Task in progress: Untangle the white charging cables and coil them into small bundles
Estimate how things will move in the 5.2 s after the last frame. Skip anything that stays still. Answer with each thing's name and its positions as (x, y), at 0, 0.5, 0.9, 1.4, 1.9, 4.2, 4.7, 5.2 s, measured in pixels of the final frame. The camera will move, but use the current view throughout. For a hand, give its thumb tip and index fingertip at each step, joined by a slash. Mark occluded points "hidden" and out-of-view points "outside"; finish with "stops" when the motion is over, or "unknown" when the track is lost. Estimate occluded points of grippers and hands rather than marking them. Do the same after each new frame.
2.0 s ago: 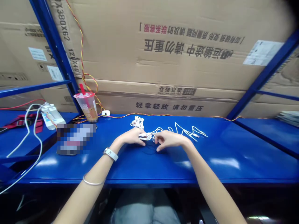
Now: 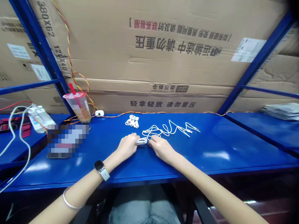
white charging cable: (141, 142) (140, 150) (135, 141) (138, 122) (142, 123) (224, 126) (206, 119) (192, 137)
left hand: (136, 142)/(138, 144) (138, 147)/(140, 148) (138, 145)/(138, 145) (137, 112)/(144, 116) (137, 117)/(142, 119) (127, 108)/(124, 113) (98, 104)/(98, 110) (129, 96)/(131, 96)
right hand: (152, 143)/(151, 147) (153, 146)/(150, 148) (152, 145)/(150, 146) (145, 121)/(144, 123) (152, 120)/(152, 120) unknown

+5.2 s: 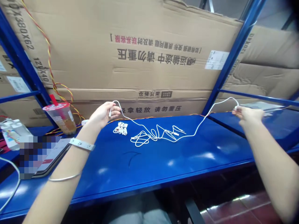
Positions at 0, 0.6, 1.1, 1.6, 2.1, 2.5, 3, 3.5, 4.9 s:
white charging cable: (175, 140) (172, 148) (171, 134) (173, 131) (175, 131) (176, 133) (171, 137) stops
white charging cable: hidden hidden hidden hidden hidden (124, 130) (123, 127) (128, 127) (131, 124)
left hand: (114, 104)/(115, 104) (143, 136)/(144, 137) (138, 141)/(140, 140) (137, 139)/(137, 141) (138, 130)/(136, 130) (127, 125)/(128, 127) (126, 132)/(125, 133) (126, 127)/(126, 128) (128, 127)/(133, 121)
right hand: (235, 104)/(237, 107) (194, 129)/(195, 128) (160, 144)/(157, 131) (162, 134)/(163, 125) (165, 129)/(168, 125) (159, 128)/(159, 120) (132, 129)/(130, 130) (132, 126)/(134, 124) (129, 127)/(128, 127)

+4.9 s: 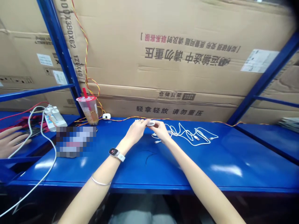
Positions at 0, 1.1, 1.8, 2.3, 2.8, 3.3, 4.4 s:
white charging cable: (150, 123) (155, 126) (157, 127) (155, 129) (154, 129) (156, 128) (148, 126)
left hand: (146, 126)/(152, 120) (150, 127)/(157, 122) (154, 130)/(160, 126) (153, 130)/(155, 129) (152, 129)/(153, 130) (155, 131)/(150, 129) (150, 128)/(148, 126)
right hand: (148, 126)/(147, 125) (153, 127)/(152, 127) (156, 130)/(156, 132) (153, 132)/(153, 133) (155, 130)/(156, 132) (156, 130)/(155, 126) (152, 122)/(149, 125)

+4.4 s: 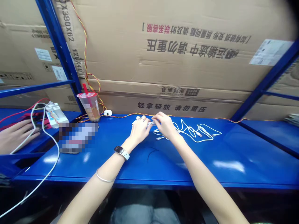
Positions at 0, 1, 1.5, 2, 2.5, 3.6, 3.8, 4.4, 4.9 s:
white charging cable: (150, 123) (148, 118) (155, 119) (142, 116) (137, 113) (143, 125) (143, 137) (139, 121) (138, 119)
black twist tie: (153, 121) (155, 119) (162, 116) (155, 115) (153, 116) (155, 134) (153, 146) (150, 148) (146, 150)
left hand: (152, 124)/(150, 122) (146, 119)/(146, 119) (154, 120)/(157, 123) (150, 118)/(149, 120) (144, 113)/(143, 117) (143, 133)/(137, 134) (141, 145)/(136, 142) (143, 127)/(137, 130) (142, 125)/(138, 127)
right hand: (154, 119)/(151, 121) (158, 115)/(156, 119) (164, 113)/(162, 116) (161, 112)/(159, 114) (159, 116)/(158, 119) (158, 137)/(160, 140) (160, 147)/(161, 149) (160, 153)/(156, 144) (150, 152)/(147, 151)

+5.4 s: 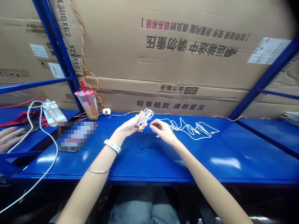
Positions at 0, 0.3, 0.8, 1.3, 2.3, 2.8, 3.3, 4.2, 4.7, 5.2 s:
white charging cable: (145, 117) (151, 122) (154, 123) (157, 122) (192, 126) (187, 131) (184, 130) hidden hidden hidden
white charging cable: hidden (135, 121) (135, 121) (135, 121) (135, 121) (135, 121) (136, 120) (151, 118) stops
left hand: (144, 111)/(150, 121) (151, 116)/(156, 125) (154, 118)/(161, 119) (157, 123)/(156, 121) (148, 122)/(145, 121) (152, 127)/(151, 126) (140, 125)/(137, 122) (149, 121)/(148, 120) (151, 125)/(150, 123) (152, 122)/(151, 120)
right hand: (151, 126)/(150, 126) (151, 125)/(155, 126) (155, 124)/(156, 126) (161, 122)/(163, 125) (236, 124)/(241, 124) (219, 130)/(222, 131) (203, 116)/(202, 115) (152, 118)/(150, 119) (149, 121)/(148, 121) (149, 121)/(150, 123)

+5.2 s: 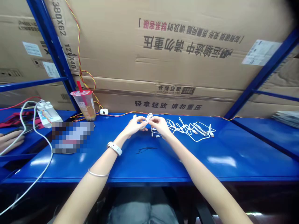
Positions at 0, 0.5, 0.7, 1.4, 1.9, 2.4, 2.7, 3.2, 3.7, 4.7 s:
white charging cable: (148, 119) (144, 123) (144, 121) (127, 115) (133, 122) (140, 131) (140, 137) (138, 126) (140, 122) (140, 124)
black twist tie: hidden (146, 123) (147, 122) (155, 114) (151, 122) (151, 137) (150, 147) stops
left hand: (150, 123)/(149, 120) (147, 122)/(148, 121) (147, 121)/(144, 118) (132, 113)/(131, 110) (143, 120)/(141, 120) (142, 140)/(139, 135) (139, 149)/(138, 143) (148, 119)/(148, 122) (143, 114)/(143, 115) (141, 114)/(149, 115)
right hand: (147, 121)/(148, 123) (147, 122)/(148, 125) (148, 121)/(149, 124) (159, 115)/(160, 117) (155, 122)/(156, 123) (156, 138)/(157, 139) (157, 144)/(156, 147) (149, 139)/(148, 136) (144, 126)/(144, 132) (141, 128)/(143, 128)

